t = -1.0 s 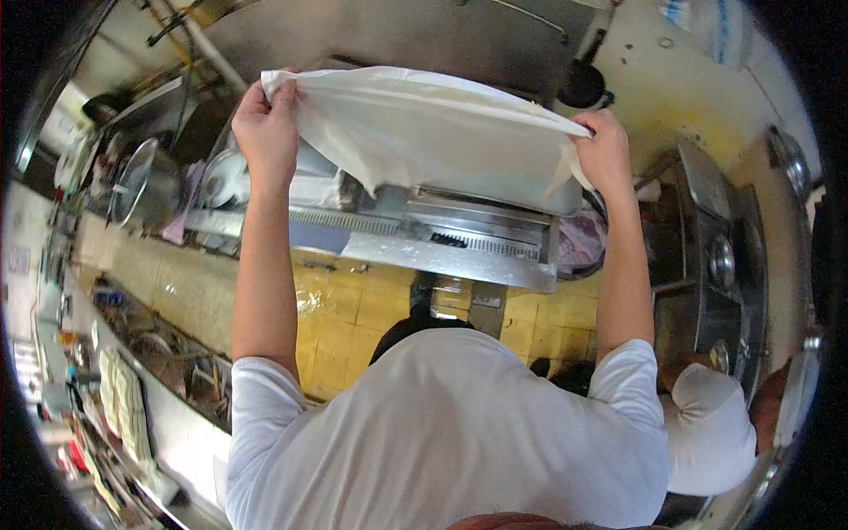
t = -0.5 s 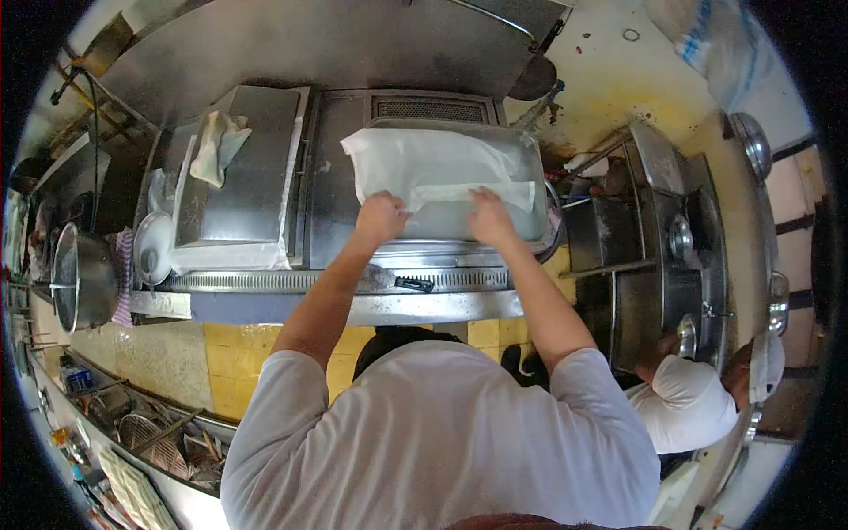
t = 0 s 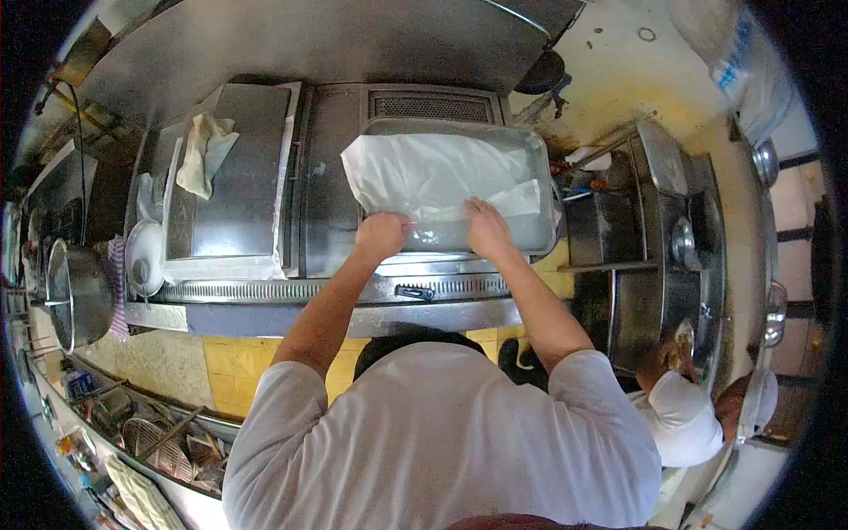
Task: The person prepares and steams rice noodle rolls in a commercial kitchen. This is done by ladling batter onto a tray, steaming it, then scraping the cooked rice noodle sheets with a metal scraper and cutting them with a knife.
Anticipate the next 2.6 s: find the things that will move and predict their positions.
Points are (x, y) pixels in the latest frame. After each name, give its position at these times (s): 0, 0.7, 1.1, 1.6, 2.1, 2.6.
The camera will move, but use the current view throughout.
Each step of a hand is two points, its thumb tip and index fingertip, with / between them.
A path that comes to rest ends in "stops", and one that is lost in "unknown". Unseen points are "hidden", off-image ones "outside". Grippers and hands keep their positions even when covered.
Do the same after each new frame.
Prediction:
white steaming cloth: (437, 176) (449, 173) (468, 176) (472, 172) (471, 183) (463, 221)
left hand: (409, 227)/(403, 230) (446, 110)/(436, 103) (435, 90)/(420, 88) (419, 73)/(401, 75) (414, 87)/(399, 86) (440, 147)/(431, 141)
right hand: (477, 223)/(470, 203) (490, 199)/(482, 199) (525, 205)/(518, 206) (537, 190)/(530, 185) (541, 190)/(540, 186) (506, 210)/(503, 204)

